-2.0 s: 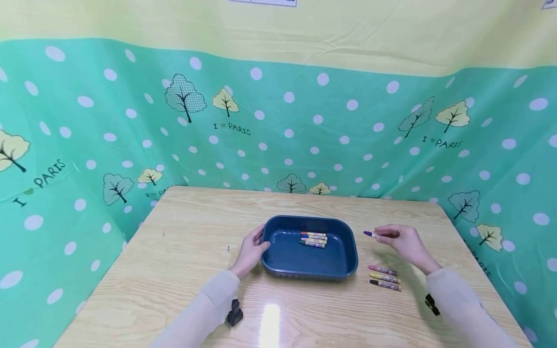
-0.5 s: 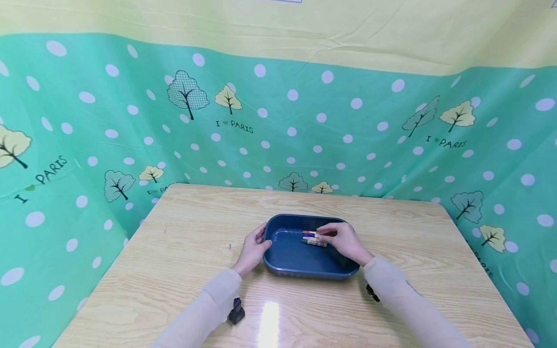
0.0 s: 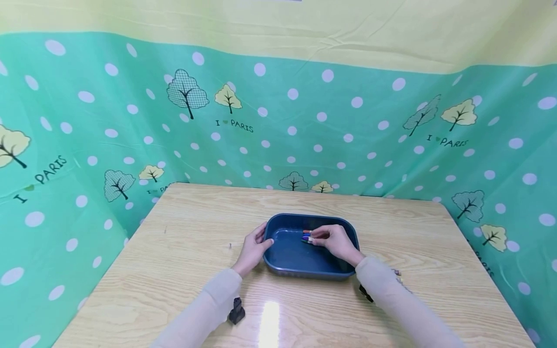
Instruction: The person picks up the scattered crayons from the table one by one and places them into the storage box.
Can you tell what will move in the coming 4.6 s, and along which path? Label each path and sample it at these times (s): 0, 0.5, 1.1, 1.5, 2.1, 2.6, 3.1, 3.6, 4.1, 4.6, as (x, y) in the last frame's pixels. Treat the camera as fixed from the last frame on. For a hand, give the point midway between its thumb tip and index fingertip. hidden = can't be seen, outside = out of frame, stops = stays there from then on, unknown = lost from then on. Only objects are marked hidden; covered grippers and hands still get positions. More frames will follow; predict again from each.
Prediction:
purple crayon: (312, 239) (313, 240) (315, 252) stops
pink crayon: (394, 272) (394, 272) (394, 272) (394, 272) (394, 272) (394, 272) (389, 269) (386, 267) (386, 253) (372, 237)
right hand: (308, 241) (309, 244) (310, 240) (313, 235) (356, 232) (380, 249) (383, 264) (383, 268) (384, 253) (368, 237)

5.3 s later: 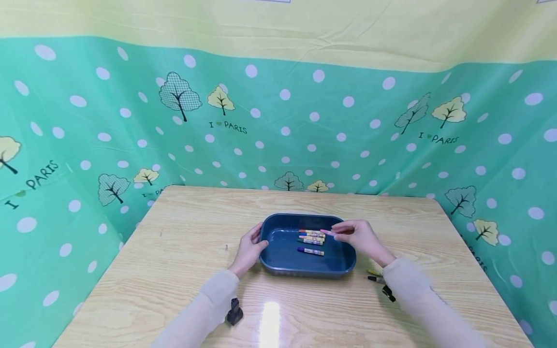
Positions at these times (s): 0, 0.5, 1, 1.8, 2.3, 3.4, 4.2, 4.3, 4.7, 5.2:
pink crayon: (332, 234) (317, 236) (310, 240) (309, 247) stops
right hand: (332, 234) (315, 238) (308, 240) (309, 237) (312, 235) (371, 247) (381, 270) stops

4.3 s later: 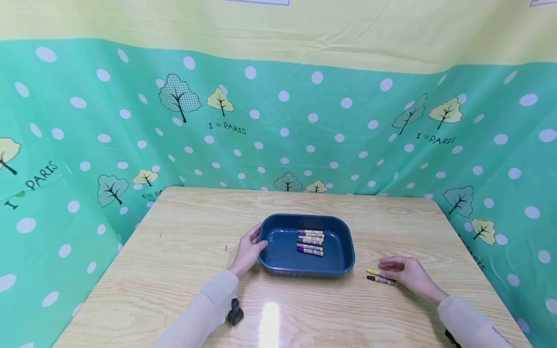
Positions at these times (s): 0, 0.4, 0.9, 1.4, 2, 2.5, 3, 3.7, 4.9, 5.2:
yellow crayon: (379, 273) (379, 270) (378, 267) (374, 243) (343, 235) (322, 240) (307, 244) (302, 265) stops
right hand: (380, 270) (378, 271) (377, 268) (374, 243) (343, 236) (323, 241) (305, 246) (305, 251) (322, 235) (340, 234)

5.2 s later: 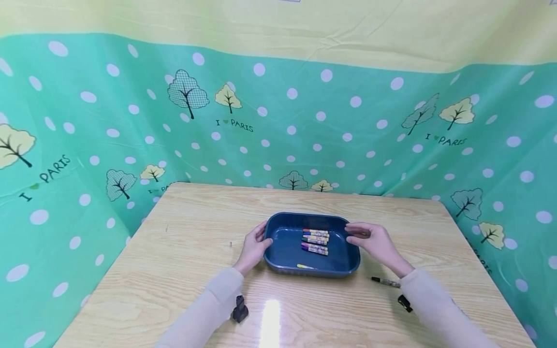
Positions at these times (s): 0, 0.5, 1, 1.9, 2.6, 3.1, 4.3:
black crayon: (386, 281) (386, 281) (386, 281) (386, 279) (379, 265) (366, 246) (317, 249)
right hand: (346, 233) (368, 248) (376, 269) (381, 282) (377, 267) (363, 247) (310, 250)

